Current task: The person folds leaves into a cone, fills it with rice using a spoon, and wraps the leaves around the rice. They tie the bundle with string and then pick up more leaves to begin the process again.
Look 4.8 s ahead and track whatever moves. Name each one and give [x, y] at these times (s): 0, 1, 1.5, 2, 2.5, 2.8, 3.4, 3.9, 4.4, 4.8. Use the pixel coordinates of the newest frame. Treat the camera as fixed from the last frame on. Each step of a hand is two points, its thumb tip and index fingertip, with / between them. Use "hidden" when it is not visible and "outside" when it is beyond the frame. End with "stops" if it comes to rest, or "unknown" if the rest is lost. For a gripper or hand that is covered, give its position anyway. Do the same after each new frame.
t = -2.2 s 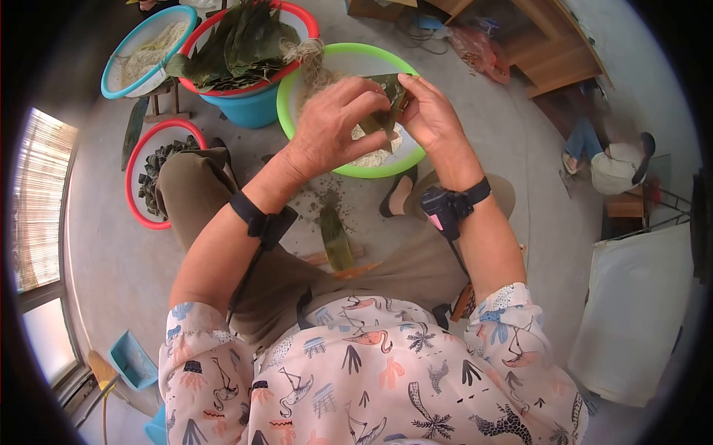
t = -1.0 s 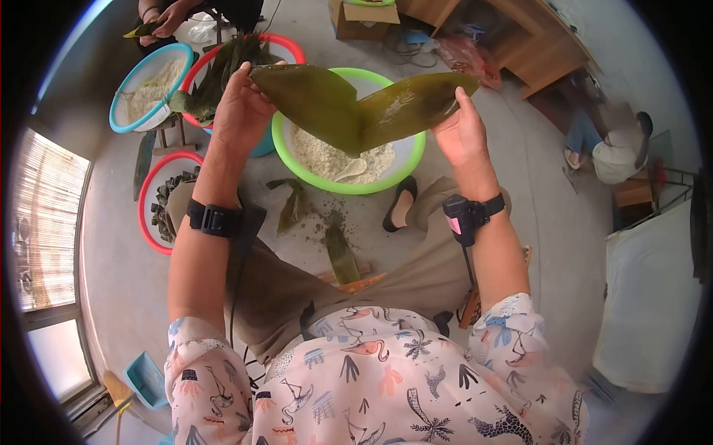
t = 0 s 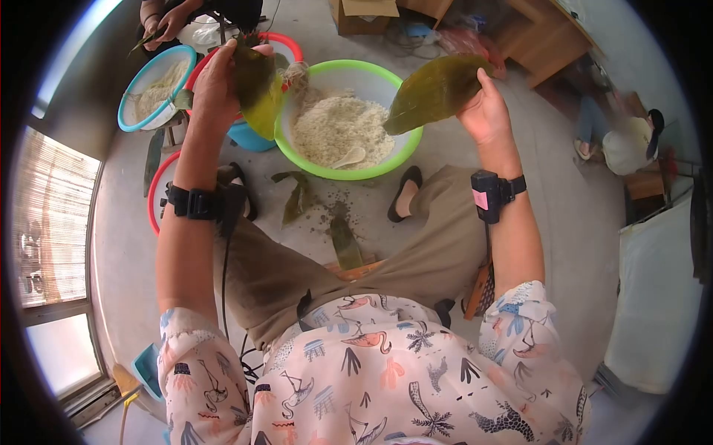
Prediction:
olive-green bamboo leaf: [257, 89] [289, 141] [269, 147] [257, 141] [276, 137] [277, 141] [308, 124] [306, 220] [321, 208] [323, 223]
split olive-green bamboo leaf: [435, 92] [357, 26] [288, 63] [274, 60] [283, 83] [300, 120] [334, 118] [301, 193] [313, 197] [317, 215]
dark green bamboo leaf: hidden hidden hidden hidden hidden hidden hidden hidden [241, 67] [255, 56]
left hand: [232, 44]/[264, 45] [319, 49]/[315, 54] [262, 55]/[261, 60] [247, 56]/[247, 61] [227, 26]/[246, 32] [227, 42]/[245, 48] [264, 94]/[262, 79] [202, 92]/[210, 89] [214, 89]/[217, 83] [262, 84]/[261, 75]
right hand: [480, 69]/[460, 58] outside [308, 51]/[300, 51] [293, 40]/[290, 43] [287, 82]/[274, 79] [281, 119]/[273, 113] [326, 77]/[320, 69] [321, 208]/[317, 197] [329, 210]/[323, 198] [306, 173]/[300, 166]

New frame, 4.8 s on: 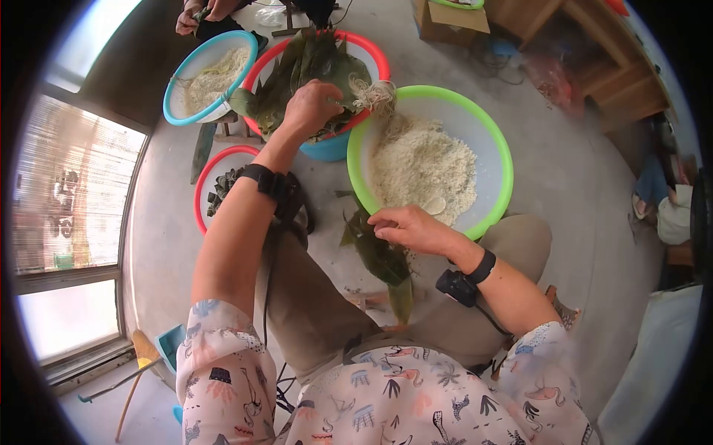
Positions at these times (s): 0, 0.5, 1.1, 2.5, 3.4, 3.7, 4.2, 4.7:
dark green bamboo leaf: [331, 76] [330, 94] [334, 96] [383, 194] [427, 205] [426, 205] [437, 213] [432, 216]
left hand: [337, 110]/[337, 98] [314, 83]/[312, 80] [349, 120]/[348, 111] [361, 151]/[376, 149] [416, 162]/[421, 150] [410, 159]/[418, 152] [410, 175]/[424, 177] [420, 165]/[423, 170]
right hand: [380, 235]/[374, 222] [391, 232]/[387, 222] [393, 178]/[382, 185] [419, 239]/[412, 227] [439, 166]/[429, 160] [447, 161]/[433, 156] [456, 157]/[439, 158] [441, 165]/[438, 158]

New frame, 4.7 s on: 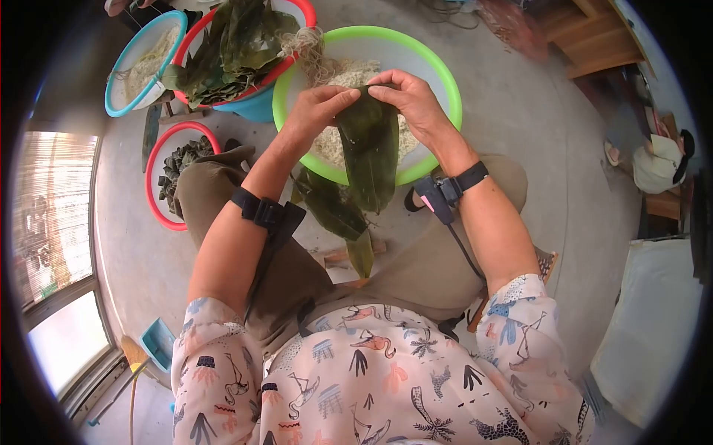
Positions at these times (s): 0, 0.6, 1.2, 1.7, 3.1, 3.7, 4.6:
dark green bamboo leaf: [369, 142] [354, 129] [359, 142] [359, 144] [356, 139] [361, 138] [360, 149]
left hand: [349, 91]/[356, 99] [327, 81]/[331, 85] [345, 90]/[348, 95] [352, 94]/[349, 94] [333, 76]/[351, 83] [345, 101]/[360, 85] [362, 108]/[349, 81]
right hand: [373, 88]/[370, 83] [360, 104]/[364, 111] [364, 90]/[365, 86] [362, 92]/[369, 87] [351, 95]/[356, 80] [366, 83]/[363, 76] [354, 98]/[359, 82]

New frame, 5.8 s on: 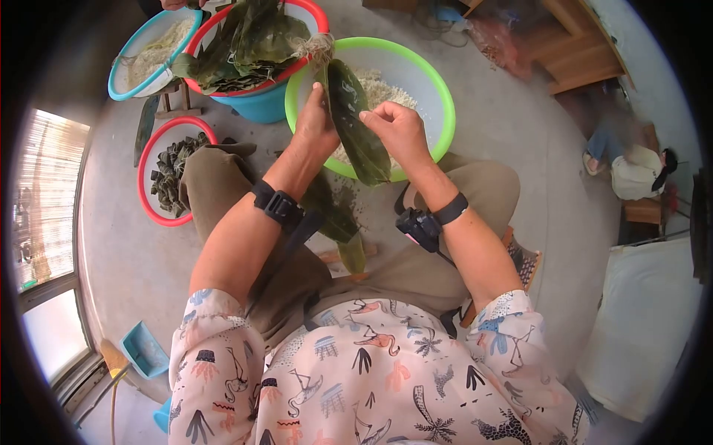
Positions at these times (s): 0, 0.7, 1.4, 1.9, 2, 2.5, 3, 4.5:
dark green bamboo leaf: [355, 121] [320, 127] [304, 138] [310, 136] [310, 136] [327, 137] [341, 142] [347, 148]
white plastic spoon: hidden [372, 150] [363, 144] [368, 116] [368, 118] [370, 95] [330, 84] [357, 92]
left hand: [314, 84]/[342, 81] [283, 86]/[308, 83] [273, 95]/[297, 95] [276, 96]/[301, 96] [274, 98]/[300, 97] [291, 97]/[319, 96] [306, 97]/[333, 95] [309, 101]/[336, 102]
right hand: [363, 118]/[372, 125] [403, 114]/[405, 111] [373, 143]/[367, 141] [371, 109]/[366, 112] [372, 112]/[367, 115] [404, 92]/[392, 93] [345, 99]/[341, 88] [379, 91]/[372, 87]

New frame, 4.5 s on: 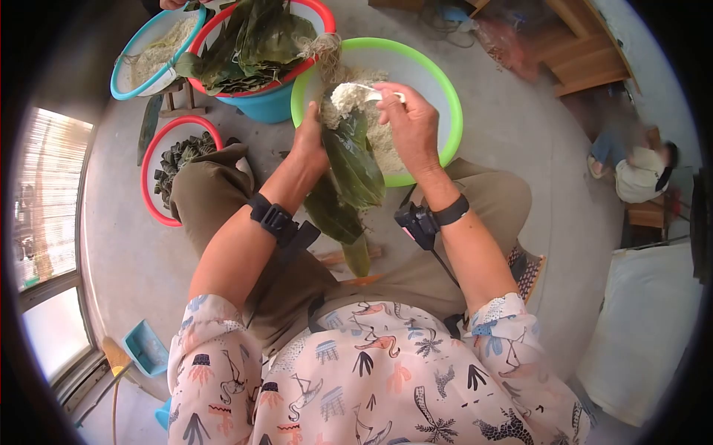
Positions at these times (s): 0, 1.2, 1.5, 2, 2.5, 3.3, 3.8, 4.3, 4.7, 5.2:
dark green bamboo leaf: [352, 150] [352, 153] [352, 146] [359, 153] [363, 160] [324, 156] [336, 154] [346, 155] stops
white plastic spoon: [363, 95] [357, 89] [380, 89] [378, 108] [355, 102] [378, 137] [374, 108] [343, 116] [341, 100] [341, 114]
left hand: [314, 103]/[341, 103] [315, 98]/[347, 96] [313, 97]/[345, 93] [323, 103]/[356, 98] [322, 108]/[357, 104] [283, 113]/[309, 111] [293, 114]/[318, 115] [301, 110]/[331, 108] stops
right hand: [386, 94]/[378, 89] [387, 87]/[378, 87] [404, 89]/[401, 86] [405, 106]/[400, 103] [382, 95]/[377, 94] [390, 128]/[383, 128] [406, 105]/[395, 103] [372, 107]/[364, 107] [372, 95]/[362, 96] [375, 103]/[363, 103]

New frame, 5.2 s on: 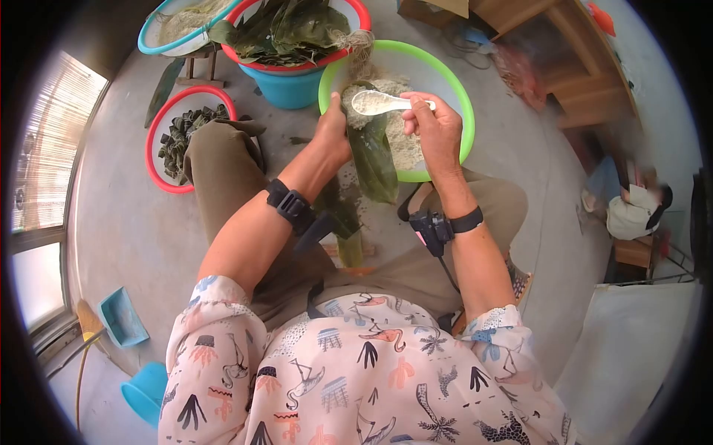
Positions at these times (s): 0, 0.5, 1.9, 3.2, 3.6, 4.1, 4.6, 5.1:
dark green bamboo leaf: [370, 145] [369, 141] [382, 146] [391, 75] [390, 70] [383, 70] [401, 70] [414, 67]
white plastic spoon: [382, 103] [412, 126] hidden hidden hidden hidden hidden hidden
left hand: [335, 94]/[362, 98] [337, 89]/[363, 93] [357, 91]/[389, 97] [379, 79]/[396, 77] [388, 78]/[402, 78] [375, 75]/[385, 77] [396, 74]/[400, 76] [410, 70]/[418, 78]
right hand: [415, 100]/[403, 98] [426, 129]/[422, 122] [409, 147]/[388, 131] [400, 85]/[413, 75] [403, 76]/[412, 69] [394, 79]/[396, 70] [409, 83]/[411, 70] [422, 81]/[424, 70]

